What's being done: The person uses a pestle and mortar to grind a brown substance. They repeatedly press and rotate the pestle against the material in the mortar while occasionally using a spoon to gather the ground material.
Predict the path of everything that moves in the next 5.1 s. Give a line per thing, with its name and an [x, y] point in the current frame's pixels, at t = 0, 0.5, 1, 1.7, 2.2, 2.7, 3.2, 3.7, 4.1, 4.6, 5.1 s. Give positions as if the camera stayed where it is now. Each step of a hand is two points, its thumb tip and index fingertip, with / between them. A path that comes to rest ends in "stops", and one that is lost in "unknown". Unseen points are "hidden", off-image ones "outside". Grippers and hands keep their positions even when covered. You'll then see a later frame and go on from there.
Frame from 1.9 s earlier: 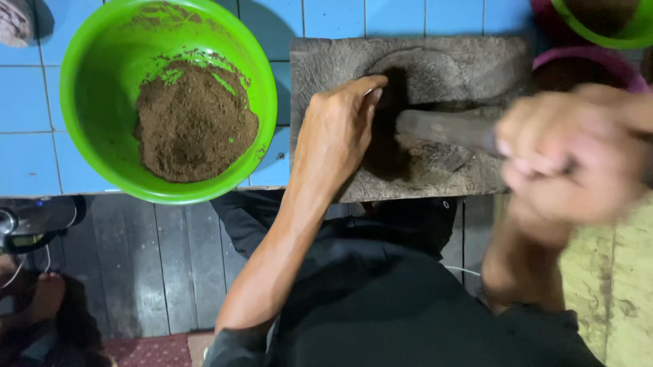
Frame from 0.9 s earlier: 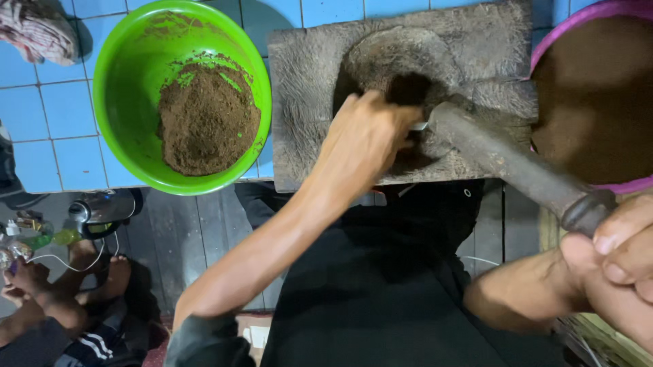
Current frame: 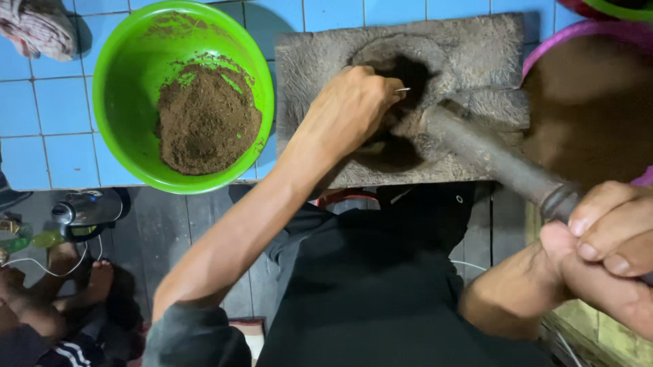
dark metal pestle: [520, 173] [424, 116] [389, 106] [403, 112] [425, 143] [518, 179] [507, 184] [510, 184] [517, 177] [504, 163] [404, 133]
small metal spoon: [400, 91] [348, 76] [344, 74] [343, 74] [355, 77] [368, 112] [404, 74] [383, 116] [416, 105] [385, 99] [349, 69]
left hand: [393, 94]/[382, 104] [353, 79]/[362, 70] [346, 79]/[357, 67] [344, 79]/[353, 68] [350, 90]/[352, 90] [356, 110]/[364, 121] [403, 79]/[404, 82] [376, 121]/[386, 101] [413, 103]/[398, 124] [370, 106]/[370, 115] [356, 81]/[352, 81]
right hand: [553, 198]/[620, 258] [465, 77]/[475, 104] [410, 58]/[436, 82] [473, 76]/[464, 89] [460, 156]/[475, 171] [545, 236]/[585, 261] [526, 237]/[572, 276] [547, 238]/[585, 280] [635, 317]/[587, 270] [626, 293]/[595, 228] [439, 91]/[463, 120]

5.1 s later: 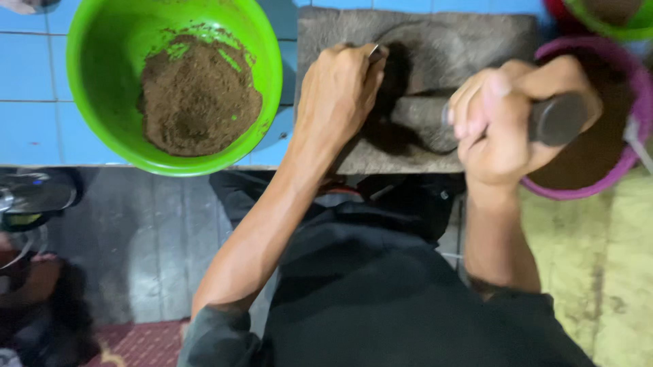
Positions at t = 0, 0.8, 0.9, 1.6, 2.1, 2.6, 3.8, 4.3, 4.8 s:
dark metal pestle: [449, 116] [468, 117] [470, 102] [525, 172] [522, 168] [509, 161] [497, 163] [518, 152] [465, 103]
small metal spoon: [374, 51] [373, 58] [373, 55] [453, 60] [421, 100] [418, 74] [428, 112] [413, 80] [392, 65]
left hand: [381, 63]/[375, 64] [370, 68]/[373, 69] [370, 64]/[366, 74] [437, 67]/[423, 85] [394, 108]/[409, 113] [399, 87]/[401, 98] [388, 111]/[416, 112] [396, 83]/[401, 94] [390, 68]/[384, 84]
right hand: [496, 74]/[513, 106] [501, 130]/[541, 152] [487, 126]/[543, 137] [546, 216]/[595, 251] [549, 190]/[565, 246] [559, 199]/[566, 243] [553, 207]/[567, 241] [536, 179]/[627, 200] [523, 66]/[525, 90]

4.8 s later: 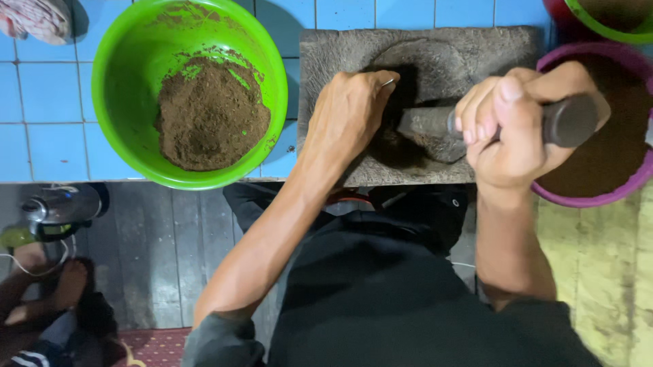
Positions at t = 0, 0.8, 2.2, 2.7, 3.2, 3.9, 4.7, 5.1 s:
dark metal pestle: [453, 121] [487, 111] [497, 100] [539, 168] [528, 182] [521, 178] [517, 151] [472, 130]
small metal spoon: [388, 83] [381, 75] [380, 67] [440, 69] [425, 119] [393, 109] [394, 79] [387, 72]
left hand: [386, 86]/[380, 102] [382, 80]/[391, 69] [386, 77]/[395, 66] [432, 78]/[425, 85] [426, 119]/[407, 138] [390, 110]/[391, 114] [387, 82]/[390, 86] [384, 76]/[374, 91]
right hand: [506, 85]/[512, 107] [509, 108]/[534, 127] [591, 95]/[551, 106] [572, 200]/outside [595, 223]/[610, 264] [644, 296]/[609, 251] [562, 197]/[593, 205] [508, 119]/[543, 139]

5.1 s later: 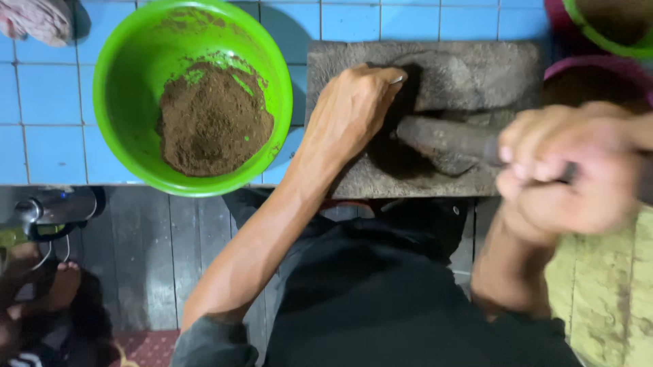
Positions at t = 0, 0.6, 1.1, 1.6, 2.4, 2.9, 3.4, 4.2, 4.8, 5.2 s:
dark metal pestle: [484, 144] [493, 135] [494, 122] [509, 152] [500, 143] [509, 121] [464, 134] [533, 183] [535, 176] [526, 172]
small metal spoon: [396, 80] [398, 76] [397, 83] [399, 83] [401, 79] [398, 76] [397, 81] [426, 100] [408, 116] [428, 133]
left hand: [392, 83]/[382, 98] [393, 83]/[387, 98] [395, 83]/[395, 93] [393, 86]/[384, 104] [393, 81]/[383, 98] [394, 83]/[382, 100] [392, 86]/[379, 101] [404, 100]/[420, 99] [406, 127]/[403, 142] [398, 143]/[406, 147]
right hand: [521, 133]/[558, 157] [571, 143]/[546, 160] [569, 111]/[539, 149] [570, 157]/[562, 185] [519, 143]/[560, 176] [538, 126]/[552, 153] [516, 109]/[509, 156] [532, 215]/[649, 236] outside/[651, 235] [636, 269]/[610, 235]

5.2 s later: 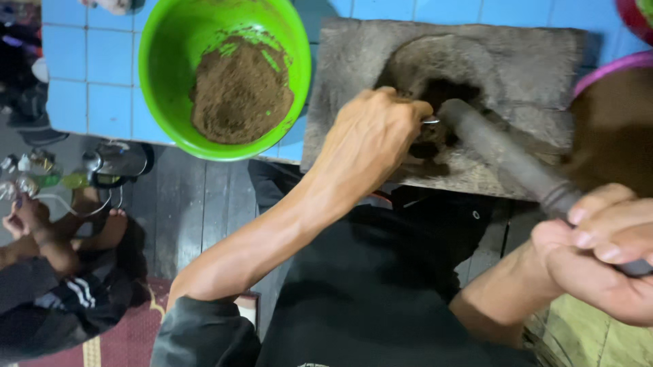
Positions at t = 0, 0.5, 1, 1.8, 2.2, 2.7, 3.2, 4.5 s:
dark metal pestle: [531, 173] [531, 179] [497, 162] [472, 115] [442, 103] [400, 93] [438, 90] [509, 134]
small metal spoon: [428, 121] [435, 59] [407, 86] [384, 78] [383, 72] [386, 70] [387, 54] [418, 76]
left hand: [397, 129]/[404, 134] [416, 73]/[409, 91] [408, 89]/[418, 82] [389, 73]/[401, 61] [390, 72]/[402, 58] [386, 67]/[398, 58] [387, 61]/[399, 49] [401, 77]/[407, 77]
right hand: [632, 292]/[616, 254] [614, 270]/[634, 259] [523, 181]/[540, 222] [518, 95]/[527, 122] [504, 43]/[494, 96] [444, 26]/[433, 46] [468, 7]/outside [534, 146]/[582, 183]

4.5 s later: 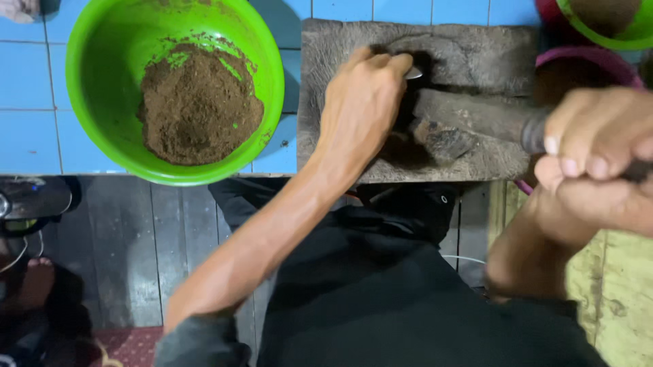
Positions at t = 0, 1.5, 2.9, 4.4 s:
dark metal pestle: [520, 124] [537, 155] [494, 108] [528, 169]
small metal spoon: [411, 73] [408, 84] [376, 70] [405, 106]
left hand: [394, 75]/[399, 75] [395, 95]/[401, 98] [385, 68]/[389, 55] [392, 100]/[393, 108]
right hand: [545, 133]/[597, 164] [565, 194]/[600, 222] [531, 98]/[565, 102] [544, 194]/[575, 241]

